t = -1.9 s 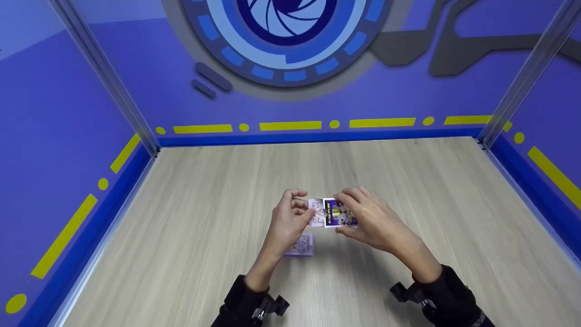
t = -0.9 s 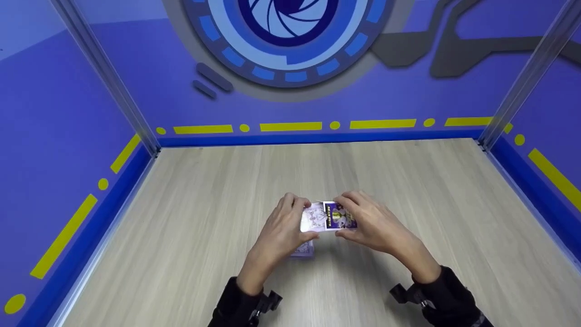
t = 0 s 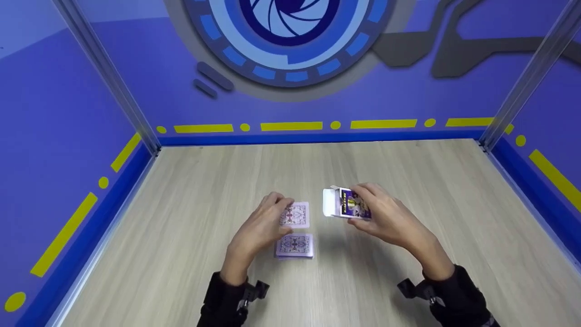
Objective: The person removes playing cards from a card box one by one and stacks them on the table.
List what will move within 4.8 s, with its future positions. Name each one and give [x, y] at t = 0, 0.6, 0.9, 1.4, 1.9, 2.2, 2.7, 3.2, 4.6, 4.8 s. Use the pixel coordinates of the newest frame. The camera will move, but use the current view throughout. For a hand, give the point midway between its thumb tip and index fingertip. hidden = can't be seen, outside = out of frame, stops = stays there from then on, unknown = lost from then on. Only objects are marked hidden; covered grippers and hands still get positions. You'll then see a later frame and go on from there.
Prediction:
purple card box: [352, 203] [352, 205] [351, 205] [352, 206] [351, 205] [351, 205] [352, 204] [343, 212] stops
pink-backed playing card: [292, 214] [300, 237] [302, 242] [304, 245] stops
left hand: [295, 218] [297, 240] [299, 246] [299, 251] [299, 254] [300, 254] [302, 221] [322, 211] [311, 210] [316, 216]
right hand: [353, 209] [352, 210] [352, 210] [352, 210] [352, 211] [352, 211] [353, 210] [342, 217] stops

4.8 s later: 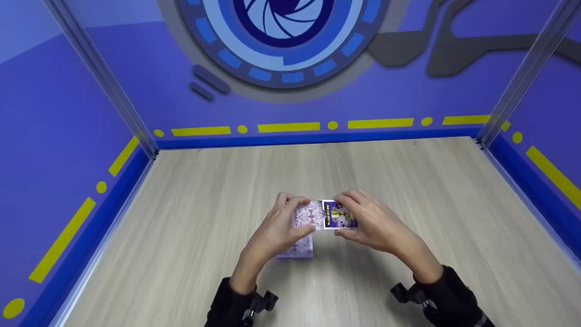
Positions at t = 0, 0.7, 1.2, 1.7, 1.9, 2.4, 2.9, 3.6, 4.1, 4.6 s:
purple card box: [340, 214] [346, 209] [355, 202] [354, 202] stops
pink-backed playing card: [308, 215] [299, 211] [291, 216] [300, 232] [300, 236] [299, 242] [302, 246] [306, 246] [305, 246] [298, 248]
left hand: [314, 217] [301, 216] [293, 219] [301, 235] [300, 241] [298, 247] [298, 251] [308, 251] [308, 252] [318, 211]
right hand: [337, 220] [345, 214] [355, 206] [355, 207] [355, 208] stops

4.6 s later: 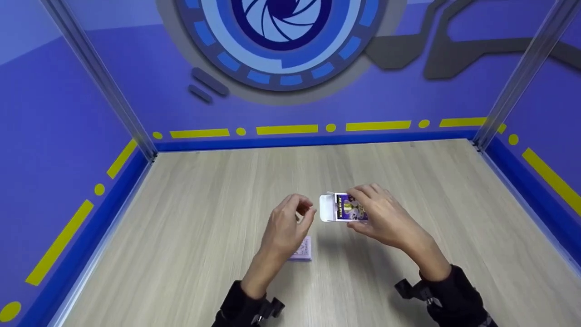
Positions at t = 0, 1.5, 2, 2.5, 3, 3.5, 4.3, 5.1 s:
purple card box: [350, 207] [337, 216] [340, 214] [340, 215] [352, 204] stops
pink-backed playing card: hidden [314, 217] [309, 215] [311, 216] [291, 205] [293, 229] [297, 245] [301, 248]
left hand: [316, 213] [313, 209] [309, 211] [318, 220] [296, 211] [295, 232] [298, 249] [299, 253]
right hand: [351, 212] [336, 220] [339, 218] [338, 219] [353, 209] stops

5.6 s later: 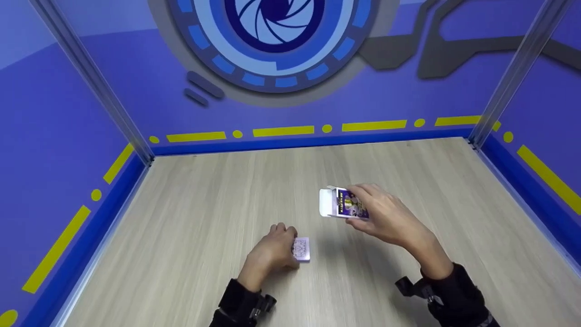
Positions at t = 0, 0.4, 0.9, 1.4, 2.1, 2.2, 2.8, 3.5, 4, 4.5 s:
purple card box: [350, 203] [349, 204] [350, 204] [342, 209] [333, 218] [332, 220] [333, 218] [335, 217] [337, 216] [350, 202]
pink-backed playing card: hidden hidden hidden hidden hidden hidden [312, 220] [306, 218] [306, 219] [286, 214]
left hand: [301, 255] [308, 253] [307, 239] [319, 215] [318, 217] [318, 218] [312, 213] [312, 222] [309, 222] [289, 218]
right hand: [349, 209] [349, 209] [350, 208] [343, 213] [333, 222] [333, 222] [334, 222] [334, 221] [337, 219] [352, 206]

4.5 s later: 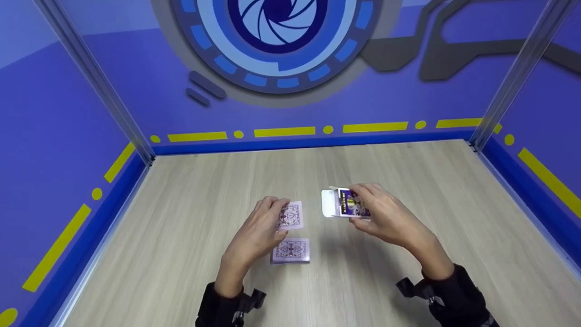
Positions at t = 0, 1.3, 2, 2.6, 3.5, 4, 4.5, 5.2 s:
purple card box: [351, 203] [354, 203] [352, 204] [352, 205] [352, 201] [338, 214] [332, 220] [334, 219]
pink-backed playing card: [288, 215] [296, 248] [300, 250] [305, 249] [301, 253] stops
left hand: [290, 219] [294, 255] [296, 257] [303, 255] [314, 220] [318, 218] [317, 221] [309, 213]
right hand: [353, 208] [354, 208] [354, 208] [353, 209] [354, 207] [338, 218] [333, 225] [334, 223]

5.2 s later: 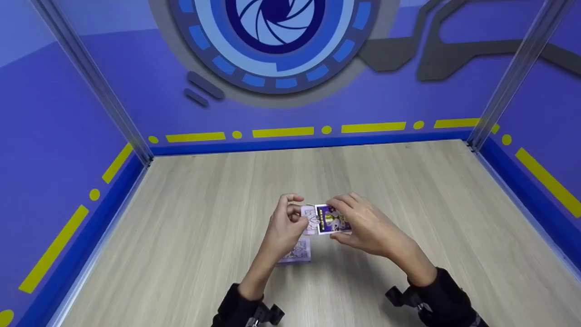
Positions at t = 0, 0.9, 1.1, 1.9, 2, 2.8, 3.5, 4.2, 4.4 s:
purple card box: [332, 219] [336, 217] [341, 212] [364, 195] stops
pink-backed playing card: [309, 220] [309, 219] [307, 215] [289, 230] [288, 235] [298, 247] [299, 249] [305, 249] [304, 249]
left hand: [307, 213] [315, 223] [309, 219] [290, 235] [289, 240] [298, 252] [298, 257] [305, 255] [303, 254]
right hand: [332, 223] [335, 220] [340, 216] [365, 201] stops

